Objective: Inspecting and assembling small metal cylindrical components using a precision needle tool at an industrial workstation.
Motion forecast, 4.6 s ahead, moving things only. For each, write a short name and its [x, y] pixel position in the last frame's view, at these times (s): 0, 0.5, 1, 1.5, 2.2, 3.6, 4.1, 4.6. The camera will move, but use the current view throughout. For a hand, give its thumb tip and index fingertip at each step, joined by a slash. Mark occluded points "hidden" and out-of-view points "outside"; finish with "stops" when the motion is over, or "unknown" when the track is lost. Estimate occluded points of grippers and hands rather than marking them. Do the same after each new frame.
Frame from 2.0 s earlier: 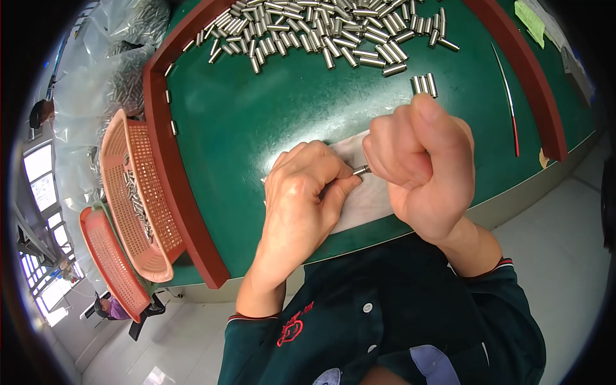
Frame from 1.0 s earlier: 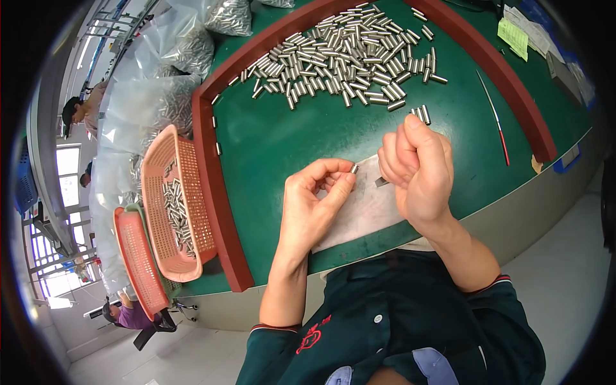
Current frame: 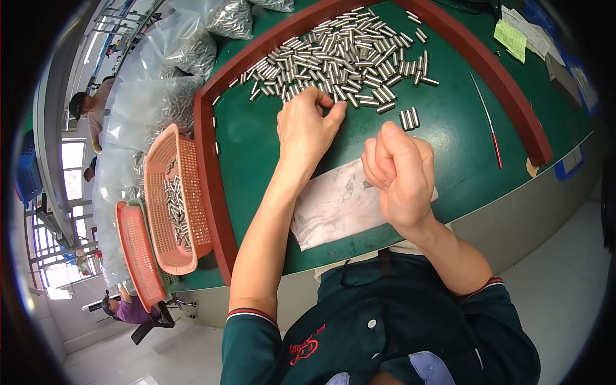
small metal cylinder: [337, 100] [337, 100] [337, 100] [337, 100] [337, 100] [345, 194] [364, 192] [363, 191]
left hand: [338, 107]/[323, 110] [342, 196]/[336, 194] [344, 198]/[338, 196] [344, 199]/[337, 197] [345, 199]/[340, 200] [338, 200]/[334, 197] [355, 199]/[349, 197] [355, 198]/[349, 196]

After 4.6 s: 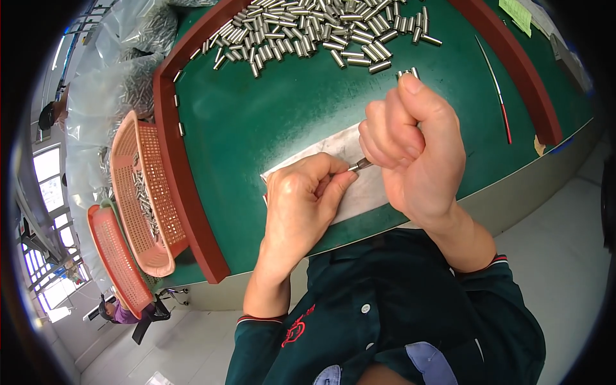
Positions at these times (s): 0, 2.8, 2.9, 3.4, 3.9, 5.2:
flat metal hand tool: hidden [352, 157] [352, 154] [360, 158] [365, 159] hidden
small metal cylinder: [353, 168] hidden [351, 169] [306, 152] [316, 150] [350, 166]

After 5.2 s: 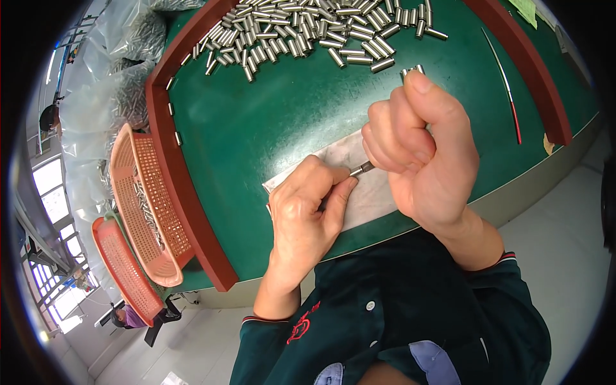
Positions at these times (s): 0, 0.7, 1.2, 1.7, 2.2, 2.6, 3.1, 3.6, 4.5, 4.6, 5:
flat metal hand tool: hidden [355, 163] [365, 175] [395, 185] [398, 182] [401, 180] [400, 178] [391, 177] [371, 176] [370, 176] [384, 175]
small metal cylinder: [355, 171] [358, 175] [358, 169] [320, 162] [309, 152] hidden hidden hidden hidden hidden hidden
small metal cylinder: [352, 52] [352, 52] [352, 52] [352, 52] [352, 52] [352, 52] [339, 122] [358, 172] stops
left hand: [346, 181]/[341, 181] [347, 185]/[342, 186] [348, 178]/[340, 180] [311, 163]/[318, 138] [285, 143]/[312, 137] [321, 77]/[317, 69] [329, 131]/[318, 128] [347, 182]/[338, 179] [350, 181]/[342, 182] [350, 181]/[342, 183] [351, 184]/[342, 189]

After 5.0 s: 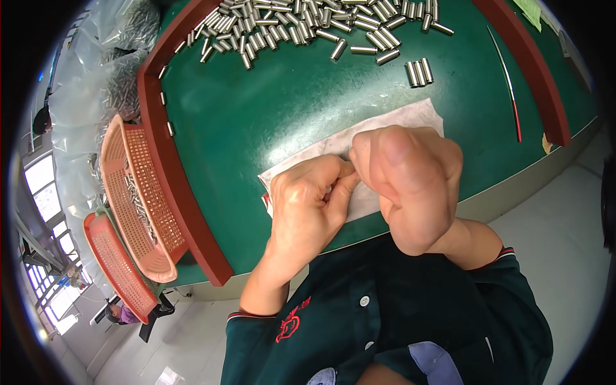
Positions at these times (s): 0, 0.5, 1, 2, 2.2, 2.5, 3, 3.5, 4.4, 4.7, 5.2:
flat metal hand tool: [389, 165] [403, 165] [411, 164] [400, 164] [400, 165] [384, 166] [373, 166] [369, 164] [359, 159] [374, 164] [397, 171]
small metal cylinder: [338, 49] [338, 49] [338, 49] [340, 160] [350, 166] [360, 164] [358, 165] [360, 167] [361, 169] [358, 170] [307, 175]
left hand: [350, 175]/[342, 180] [346, 168]/[335, 165] [312, 59]/[316, 82] [350, 158]/[322, 170] [350, 170]/[332, 171] [348, 174]/[342, 174] [348, 174]/[342, 174] [350, 177]/[342, 176] [350, 180]/[344, 180] [351, 181]/[344, 183] [286, 170]/[305, 166]
right hand: [391, 127]/[407, 191] [473, 105]/[461, 171] [461, 111]/[453, 168] [470, 99]/[463, 165] [473, 95]/[466, 166] [434, 78]/[441, 150] [424, 72]/[435, 152] [439, 75]/[442, 155] [427, 87]/[433, 169] [401, 101]/[417, 178] [474, 144]/[456, 196]

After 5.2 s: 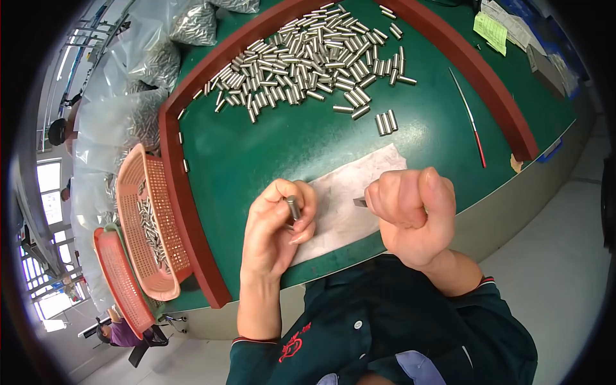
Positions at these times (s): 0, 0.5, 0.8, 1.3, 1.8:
flat metal hand tool: [360, 202] [364, 199] [366, 198] [345, 195] hidden
small metal cylinder: [343, 109] [348, 107] [342, 146] [337, 199] [337, 199]
left hand: [278, 203]/[293, 202] [339, 128]/[333, 114] [333, 155]/[323, 151] [330, 207]/[322, 207] [331, 206]/[325, 205]
right hand: [418, 173]/[415, 220] [412, 163]/[410, 214] [415, 160]/[412, 211] [387, 123]/[397, 183] unknown

